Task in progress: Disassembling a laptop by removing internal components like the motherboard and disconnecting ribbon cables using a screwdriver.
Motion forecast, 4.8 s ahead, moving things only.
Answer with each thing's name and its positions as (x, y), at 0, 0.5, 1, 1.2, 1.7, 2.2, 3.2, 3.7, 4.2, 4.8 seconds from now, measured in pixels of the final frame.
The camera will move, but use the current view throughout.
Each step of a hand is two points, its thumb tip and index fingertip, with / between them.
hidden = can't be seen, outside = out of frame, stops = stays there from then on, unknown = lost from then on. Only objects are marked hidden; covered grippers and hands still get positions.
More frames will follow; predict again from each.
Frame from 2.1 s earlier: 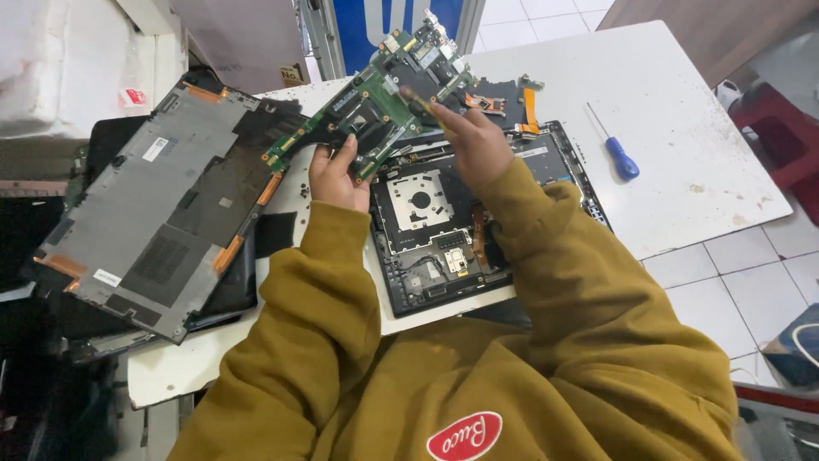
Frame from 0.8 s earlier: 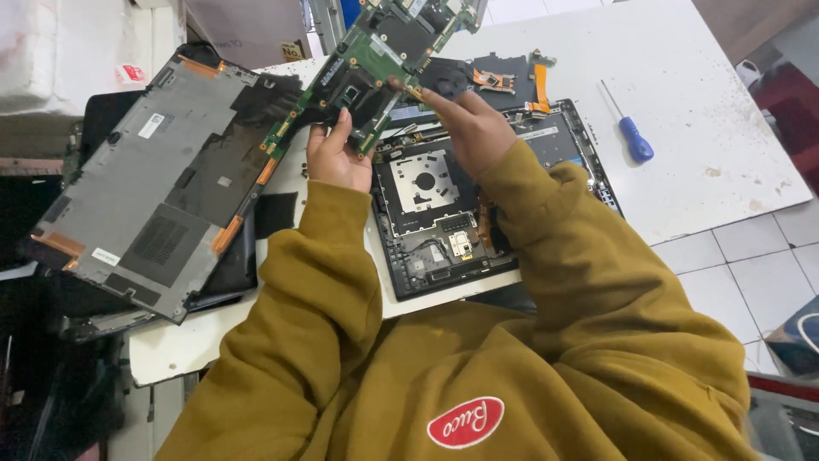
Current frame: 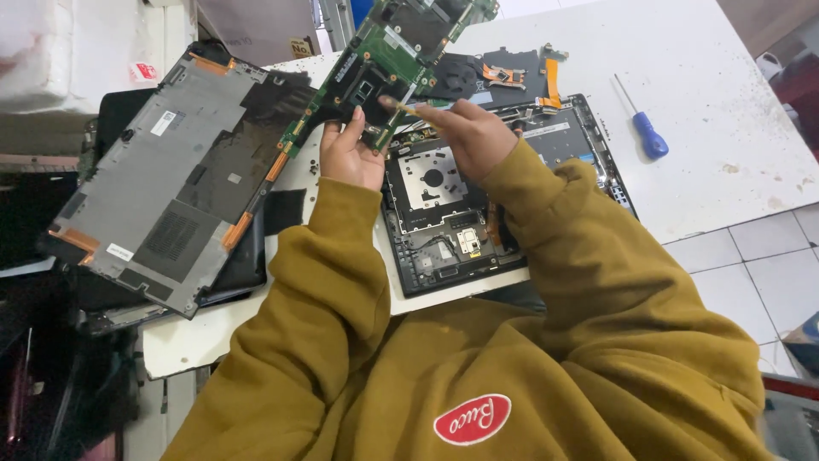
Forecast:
green laptop motherboard: (390, 61) (394, 59) (428, 79) (432, 80) (430, 98) (425, 100) (374, 93) (355, 91) (377, 96) (344, 84)
small yellow-handled brush: (420, 114) (420, 120) (472, 59) (466, 71) (447, 87) (541, 42) (453, 109) stops
left hand: (360, 107)/(349, 105) (358, 111)/(350, 110) (387, 118)/(382, 106) (389, 118)/(385, 110) (375, 115)/(373, 106) (359, 105)/(361, 102) (348, 120)/(338, 110) (343, 106)/(329, 96) (369, 112)/(357, 100) (342, 100)/(304, 108)
right hand: (441, 128)/(417, 112) (445, 129)/(416, 116) (483, 90)/(478, 53) (478, 95)/(473, 61) (459, 106)/(444, 82) (520, 59)/(522, 46) (456, 114)/(444, 105) (457, 118)/(455, 121) stops

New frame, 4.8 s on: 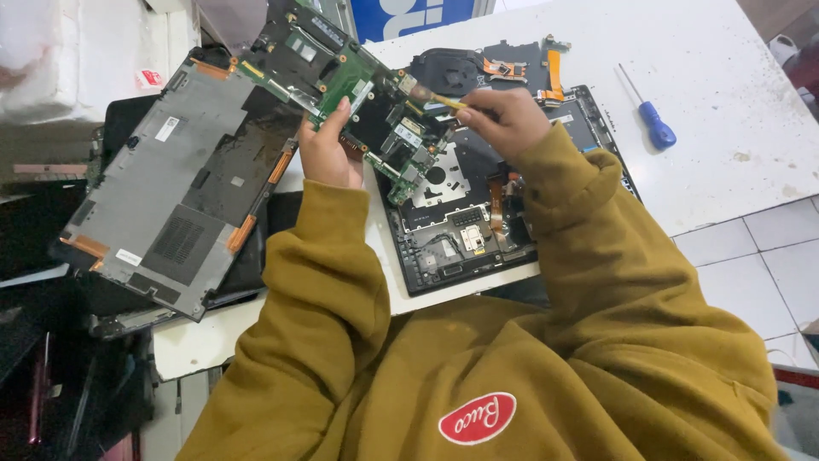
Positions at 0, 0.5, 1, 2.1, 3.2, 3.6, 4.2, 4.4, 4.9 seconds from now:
green laptop motherboard: (347, 86) (361, 92) (391, 114) (414, 143) (414, 133) (402, 122) (370, 97) (365, 91) (329, 79)
small yellow-handled brush: (456, 105) (457, 108) (467, 93) (483, 69) (472, 95) (469, 103) (458, 130) (472, 96) (458, 114)
left hand: (346, 102)/(309, 110) (358, 106)/(318, 120) (383, 120)/(340, 119) (406, 148)/(376, 126) (384, 135)/(377, 122) (391, 134)/(385, 121) (359, 113)/(345, 102) (354, 108)/(341, 97) (333, 105)/(316, 95)
right hand: (459, 112)/(458, 123) (459, 114)/(463, 125) (468, 99)/(469, 109) (488, 77)/(489, 95) (479, 100)/(473, 104) (471, 107)/(470, 111) (464, 136)/(461, 144) (473, 105)/(472, 108) (463, 119)/(472, 130)

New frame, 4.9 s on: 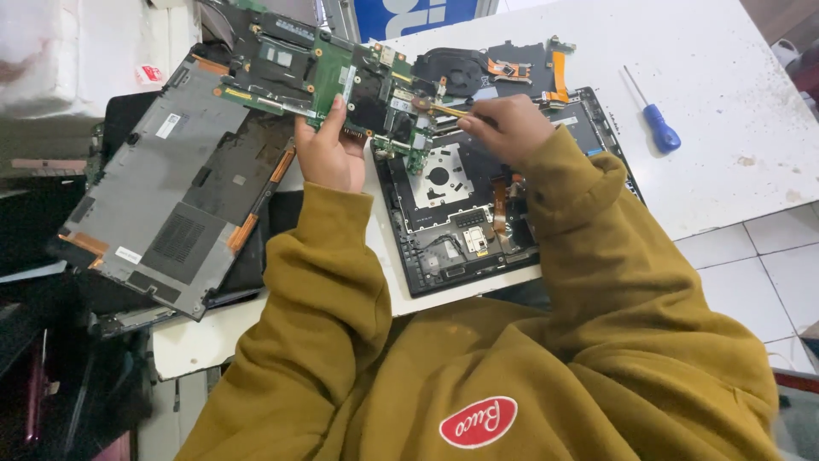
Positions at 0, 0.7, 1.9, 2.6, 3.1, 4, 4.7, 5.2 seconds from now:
green laptop motherboard: (330, 77) (326, 78) (336, 62) (320, 68) (365, 74) (422, 106) (413, 101) (403, 96)
small yellow-handled brush: (459, 114) (460, 119) (458, 109) (445, 127) (452, 116) (465, 97) (455, 117) (462, 116)
left hand: (334, 103)/(317, 93) (326, 100)/(306, 88) (365, 106)/(357, 87) (354, 112)/(347, 97) (371, 126)/(360, 109) (420, 144)/(423, 127) (411, 138)/(410, 122) (403, 134)/(403, 120)
right hand: (465, 119)/(473, 130) (464, 120)/(474, 135) (461, 115)/(458, 129) (448, 131)/(458, 141) (456, 114)/(465, 126) (470, 104)/(487, 117) (461, 121)/(485, 137) (468, 119)/(496, 135)

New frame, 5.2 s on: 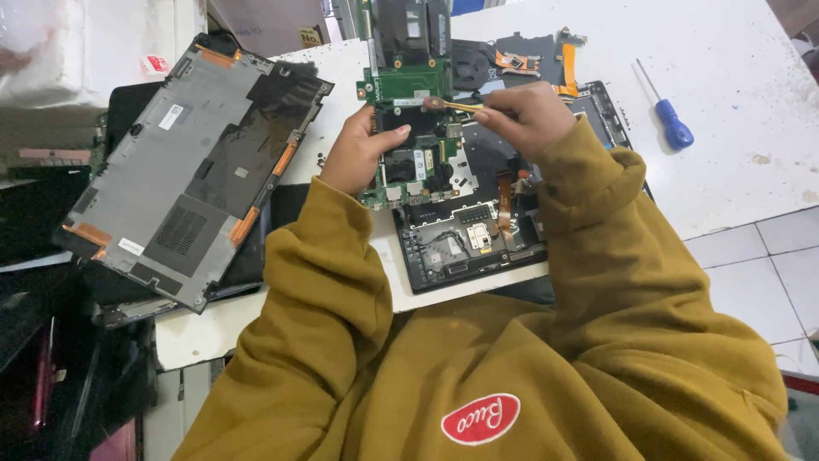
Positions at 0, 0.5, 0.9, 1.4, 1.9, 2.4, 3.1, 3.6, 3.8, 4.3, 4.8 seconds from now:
green laptop motherboard: (409, 87) (412, 87) (407, 83) (439, 110) (431, 101) (448, 117) (456, 132) (443, 115) (433, 101) (449, 115) (398, 70)
small yellow-handled brush: (470, 109) (484, 81) (471, 102) (496, 60) (488, 65) (483, 66) (495, 50) (460, 96) (446, 117) (470, 82) (447, 119)
left hand: (408, 126)/(409, 112) (409, 126)/(405, 111) (407, 125)/(406, 112) (424, 150)/(396, 119) (423, 140)/(422, 123) (435, 151)/(425, 128) (442, 167)/(422, 135) (435, 151)/(436, 133) (424, 134)/(429, 126) (442, 154)/(445, 141) (383, 111)/(388, 105)
right hand: (476, 111)/(504, 128) (487, 91)/(512, 108) (476, 105)/(501, 124) (502, 69)/(517, 90) (499, 73)/(507, 94) (489, 76)/(514, 92) (504, 60)/(525, 87) (467, 105)/(495, 113) (456, 125)/(479, 124) (476, 92)/(498, 103) (453, 124)/(474, 127)

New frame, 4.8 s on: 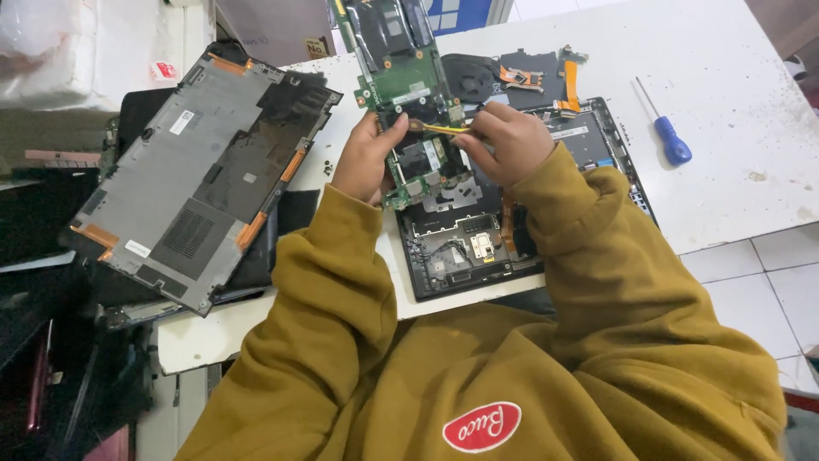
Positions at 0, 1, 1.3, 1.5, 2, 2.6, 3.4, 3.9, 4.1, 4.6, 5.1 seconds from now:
green laptop motherboard: (404, 82) (471, 141) (480, 146) (480, 147) (481, 149) (482, 148) (481, 147) (403, 97) (383, 88) (411, 101) (459, 124)
small yellow-handled brush: (452, 131) hidden (495, 121) (486, 114) (494, 110) (494, 102) hidden (537, 55) (481, 120) (480, 160) (480, 160)
left hand: (389, 121)/(394, 116) (474, 175)/(445, 194) (458, 180)/(468, 181) (460, 182)/(468, 183) (467, 183)/(472, 181) (468, 181)/(472, 176) (461, 181)/(471, 179) (356, 113)/(384, 120) (326, 120)/(358, 108) (357, 130)/(376, 113) (379, 112)/(394, 109)
right hand: (457, 135)/(477, 138) (492, 106)/(493, 77) (478, 113)/(461, 91) (485, 110)/(466, 89) (485, 110)/(472, 87) (496, 104)/(483, 85) (508, 102)/(494, 81) (507, 92)/(536, 65) (479, 140)/(485, 129) (489, 114)/(478, 114) (507, 107)/(495, 89)

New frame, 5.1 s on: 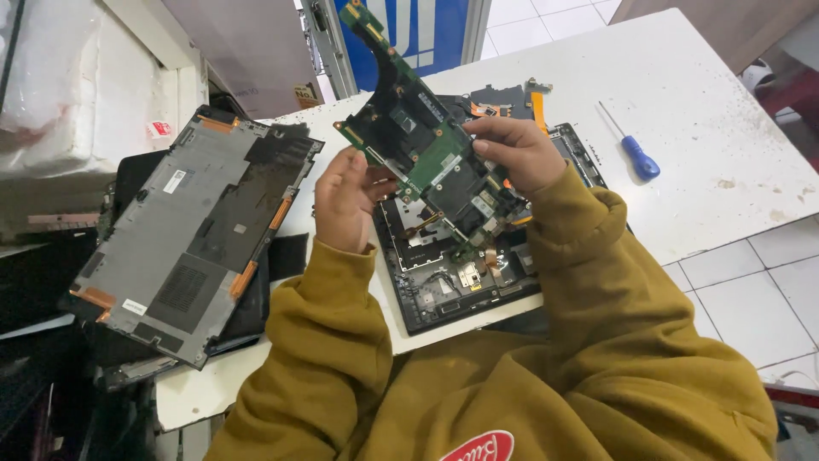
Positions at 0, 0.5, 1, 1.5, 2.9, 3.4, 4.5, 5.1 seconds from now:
green laptop motherboard: (435, 161) (431, 169) (424, 135) (424, 135) (431, 138) (425, 143) (427, 141) (433, 136)
left hand: (358, 158)/(372, 153) (365, 155)/(371, 162) (367, 159)/(337, 144) (385, 157)/(366, 148) (395, 167)/(369, 162) (409, 176)/(347, 158) (412, 174)/(348, 150) (395, 167)/(350, 145)
right hand: (479, 142)/(466, 126) (472, 142)/(463, 130) (503, 110)/(502, 86) (506, 107)/(509, 86) (510, 102)/(511, 86) (506, 106)/(506, 93) (511, 105)/(508, 89) (514, 103)/(512, 89)

